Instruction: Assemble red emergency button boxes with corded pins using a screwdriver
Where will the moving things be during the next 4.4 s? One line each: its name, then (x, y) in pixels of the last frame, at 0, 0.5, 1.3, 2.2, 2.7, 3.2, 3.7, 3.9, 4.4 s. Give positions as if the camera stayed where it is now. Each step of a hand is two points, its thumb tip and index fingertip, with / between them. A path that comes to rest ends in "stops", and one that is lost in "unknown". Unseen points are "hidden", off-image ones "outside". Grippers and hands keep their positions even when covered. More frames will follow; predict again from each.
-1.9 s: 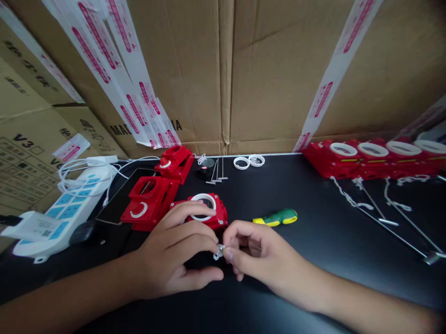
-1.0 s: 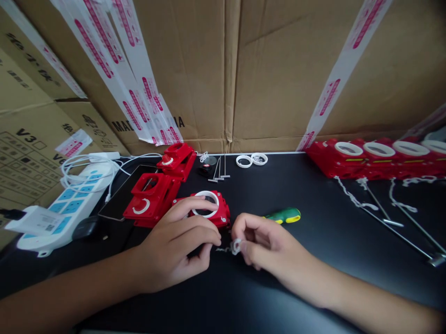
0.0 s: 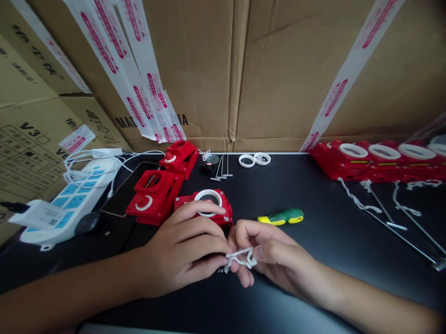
white cord: (242, 259) (241, 279) (244, 283) (227, 270) (229, 271) (233, 274) (244, 288) (248, 295) (244, 281)
left hand: (225, 251)/(231, 252) (214, 247)/(220, 255) (216, 255)/(210, 266) (214, 248)/(219, 252) (218, 244)/(220, 252) (214, 247)/(213, 257) (208, 257)/(210, 267) (205, 258)/(207, 271) (221, 252)/(226, 257)
right hand: (251, 258)/(250, 254) (244, 281)/(256, 277) (254, 282)/(264, 277) (215, 269)/(225, 263) (215, 258)/(227, 255) (220, 253)/(231, 261) (222, 261)/(258, 282) (222, 264)/(250, 293) (228, 252)/(240, 282)

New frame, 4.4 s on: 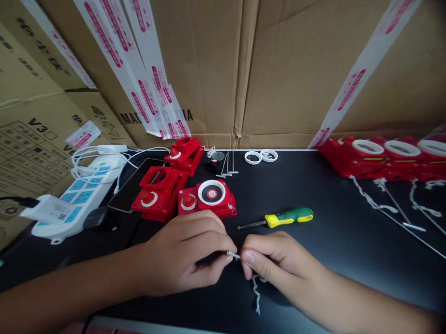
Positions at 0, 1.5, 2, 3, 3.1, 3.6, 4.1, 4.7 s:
white cord: (254, 281) (247, 282) (242, 281) (240, 281) (240, 281) (243, 294) (237, 273) (236, 271)
left hand: (230, 250)/(235, 256) (238, 261)/(231, 276) (236, 269)/(226, 279) (236, 283)/(231, 271) (238, 282)/(234, 269) (241, 284)/(236, 270) (238, 297)/(230, 267) (239, 291)/(230, 263)
right hand: (237, 250)/(249, 282) (251, 271)/(238, 268) (245, 268)/(240, 275) (244, 271)/(245, 279) (243, 270)/(244, 276) (240, 264)/(246, 281) (238, 264)/(242, 285) (245, 268)/(245, 281)

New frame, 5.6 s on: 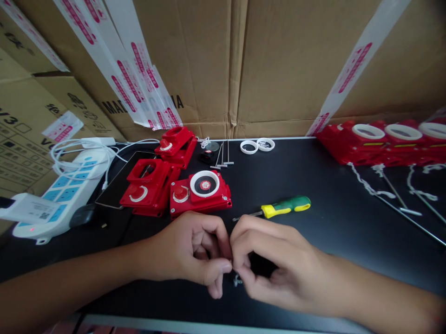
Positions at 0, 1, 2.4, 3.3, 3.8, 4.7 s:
white cord: (237, 279) (240, 272) (258, 97) hidden hidden hidden
small metal pin: hidden hidden (223, 248) (221, 234) hidden hidden
left hand: (234, 276)/(227, 263) (225, 261)/(222, 246) (219, 265)/(217, 252) (221, 253)/(215, 237) (221, 255)/(223, 250) (216, 244)/(230, 242)
right hand: (243, 268)/(245, 280) (243, 256)/(243, 259) (261, 54)/(252, 57) (222, 130)/(215, 133) (220, 263)/(235, 263) (250, 134)/(252, 133)

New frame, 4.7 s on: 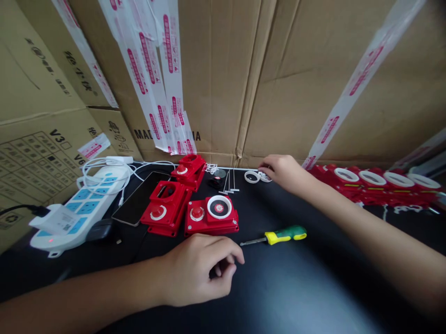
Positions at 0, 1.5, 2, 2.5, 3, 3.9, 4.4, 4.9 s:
red emergency button box: (213, 214) (242, 241) (241, 238) (240, 238) (238, 234) stops
green and yellow screwdriver: (283, 236) (321, 196) (274, 194) (313, 176) (294, 194) (289, 192) (289, 186) (284, 182)
left hand: (230, 266)/(242, 264) (219, 249)/(251, 237) (219, 249)/(251, 235) (219, 248)/(248, 234) (219, 245)/(244, 216) (219, 243)/(244, 218) stops
right hand: (255, 168)/(256, 167) (329, 186)/(327, 171) (271, 175)/(274, 183) (313, 138)/(308, 154) (297, 133)/(315, 171) (288, 141)/(298, 177) (281, 146)/(293, 173) (264, 187)/(270, 170)

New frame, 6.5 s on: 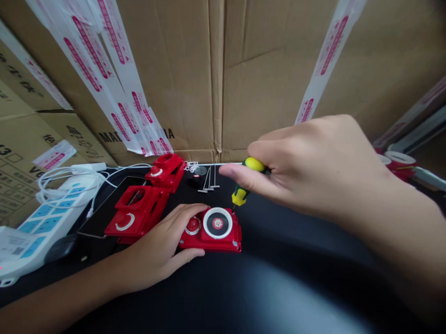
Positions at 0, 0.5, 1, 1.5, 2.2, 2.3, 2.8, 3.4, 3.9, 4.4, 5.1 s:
left hand: (199, 245)/(209, 208) (200, 246)/(208, 209) (201, 245)/(208, 207) (200, 247)/(208, 209) (201, 247)/(209, 210) (201, 247)/(210, 210) (200, 247)/(209, 209) (201, 249)/(209, 208) (201, 249)/(209, 209) (207, 259)/(210, 214) (206, 258)/(211, 214)
right hand: (222, 162)/(284, 176) (231, 173)/(267, 174) (265, 178)/(238, 171) (229, 188)/(242, 172) (237, 199)/(238, 167) (236, 200)/(241, 166) (267, 189)/(235, 175) (236, 181)/(231, 176) (230, 185)/(228, 174) (255, 185)/(233, 185) (236, 188)/(245, 183)

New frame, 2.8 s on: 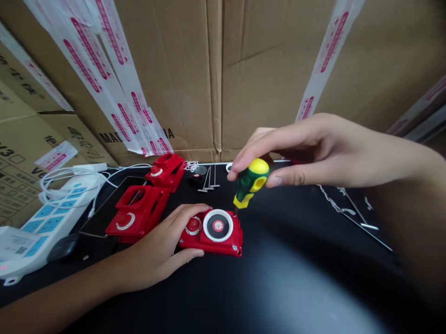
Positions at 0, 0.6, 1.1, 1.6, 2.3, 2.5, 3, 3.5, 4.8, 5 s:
green and yellow screwdriver: (249, 184) (243, 178) (242, 175) (244, 184) (249, 176) (249, 172) (242, 180) (247, 171) (254, 173) (255, 173)
left hand: (200, 246)/(208, 209) (200, 248)/(209, 208) (201, 248)/(209, 208) (207, 258)/(210, 213) (206, 257)/(211, 213) (206, 258)/(210, 214) (204, 256)/(210, 213) stops
right hand: (265, 187)/(233, 174) (234, 179)/(229, 175) (228, 183)/(227, 173) (254, 184)/(232, 184) (235, 187)/(243, 182) (241, 175)/(237, 168) (215, 194)/(239, 174) (228, 174)/(242, 163) unknown

